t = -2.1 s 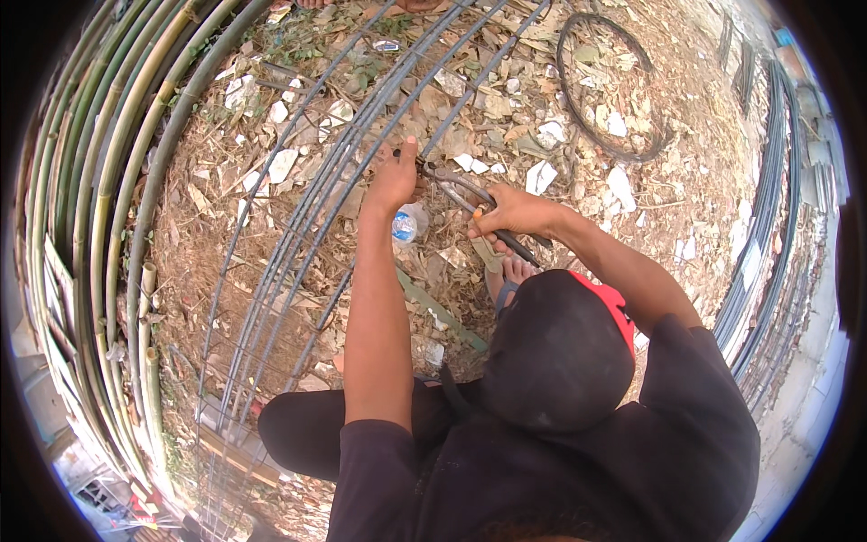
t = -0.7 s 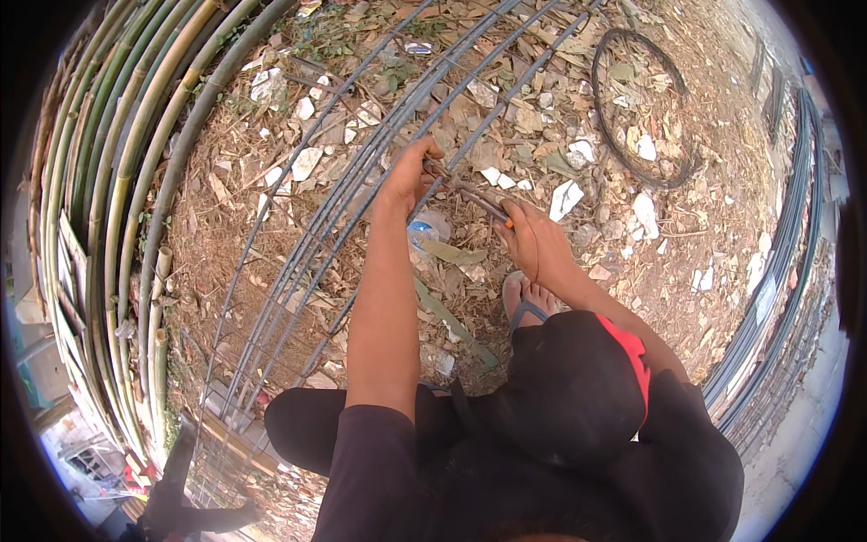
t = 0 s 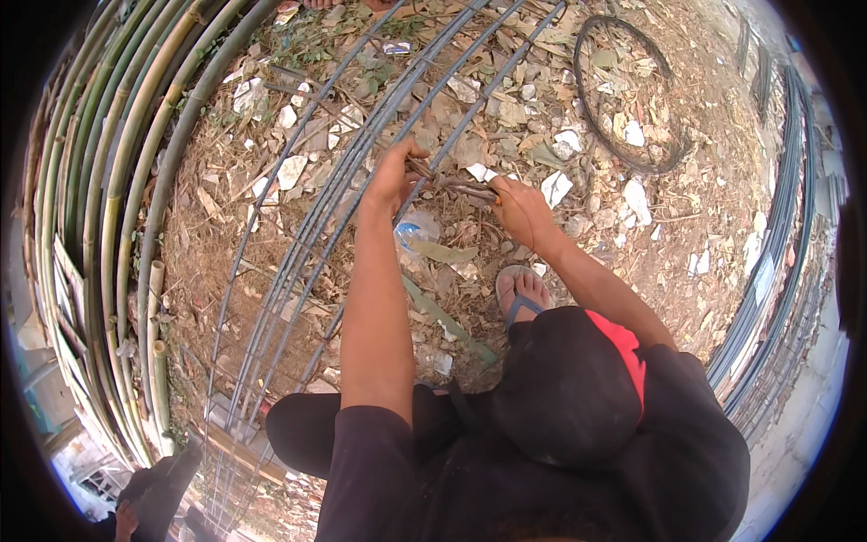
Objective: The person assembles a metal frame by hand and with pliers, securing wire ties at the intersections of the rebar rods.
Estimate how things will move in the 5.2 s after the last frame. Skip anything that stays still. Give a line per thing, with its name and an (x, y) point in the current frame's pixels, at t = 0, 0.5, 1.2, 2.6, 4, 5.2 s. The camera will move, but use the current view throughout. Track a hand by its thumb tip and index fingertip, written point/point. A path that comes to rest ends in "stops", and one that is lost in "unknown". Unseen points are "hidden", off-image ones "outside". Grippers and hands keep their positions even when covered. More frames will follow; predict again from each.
pliers with black and orange handles: (475, 192) (486, 208) (495, 210) (502, 223) (518, 252) hidden
left hand: (414, 142)/(422, 153) (414, 145)/(418, 153) (419, 143)/(425, 150) (430, 143)/(412, 159) (481, 141)/(471, 141) unknown
right hand: (491, 205)/(495, 190) (497, 228)/(506, 202) (503, 235)/(512, 207) (511, 226)/(502, 211) (506, 167)/(502, 159) (397, 37)/(302, 27)

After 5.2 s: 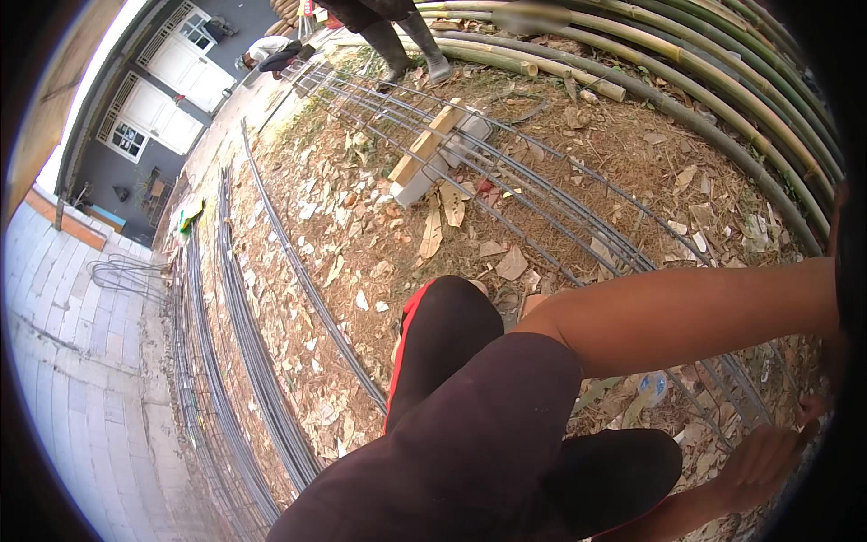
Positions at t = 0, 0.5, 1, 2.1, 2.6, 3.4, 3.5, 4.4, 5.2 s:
short piece of thin tie wire: hidden (786, 307) (794, 270) (644, 348) (636, 349) (641, 347) (641, 349) (639, 342) hidden

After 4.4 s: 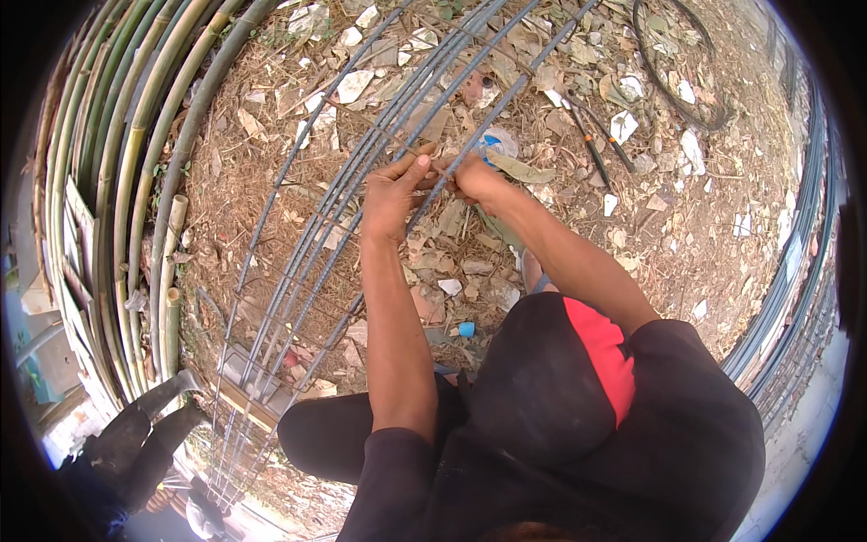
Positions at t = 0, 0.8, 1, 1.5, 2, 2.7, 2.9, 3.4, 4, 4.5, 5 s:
pliers with black and orange handles: (596, 137) (596, 137) (593, 130) (481, 168) (338, 230) (354, 241) (369, 219) (356, 220) (370, 217) stops
left hand: (430, 156)/(433, 149) (420, 116)/(416, 145) (439, 138)/(423, 165) (506, 145)/(471, 148) (491, 139)/(482, 142) (494, 146)/(470, 142) (504, 143)/(477, 140) (503, 141)/(470, 142) (502, 132)/(476, 131) (509, 138)/(492, 125) (501, 140)/(483, 127)
right hand: (447, 158)/(435, 172) (601, 150)/(618, 120) (606, 142)/(625, 131) (600, 148)/(559, 95) (406, 144)/(405, 133) (430, 157)/(385, 155) (454, 135)/(409, 130) (440, 132)/(404, 129) (452, 132)/(421, 133) (451, 137)/(412, 136) (496, 138)/(432, 113)

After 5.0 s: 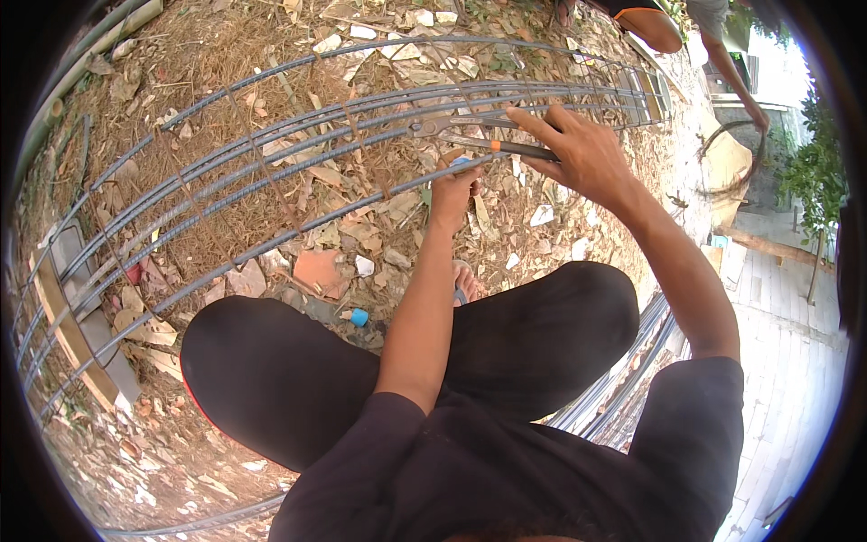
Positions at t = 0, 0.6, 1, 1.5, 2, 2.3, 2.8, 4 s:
pliers with black and orange handles: (493, 141) (523, 177) (514, 190) (520, 179) (406, 83) (410, 71) (456, 56) (465, 210)
left hand: (477, 168)/(464, 151) (429, 131)/(452, 154) (423, 130)/(442, 154) (427, 129)/(440, 154) (427, 131)/(440, 155) (433, 132)/(444, 155) (437, 130)/(452, 156) (423, 129)/(439, 153)
right hand: (528, 163)/(511, 119) (511, 209)/(525, 198) (500, 212)/(519, 202) (515, 208)/(532, 181) (438, 75)/(426, 64) (443, 74)/(437, 64) (468, 73)/(451, 53) (482, 234)/(491, 196)

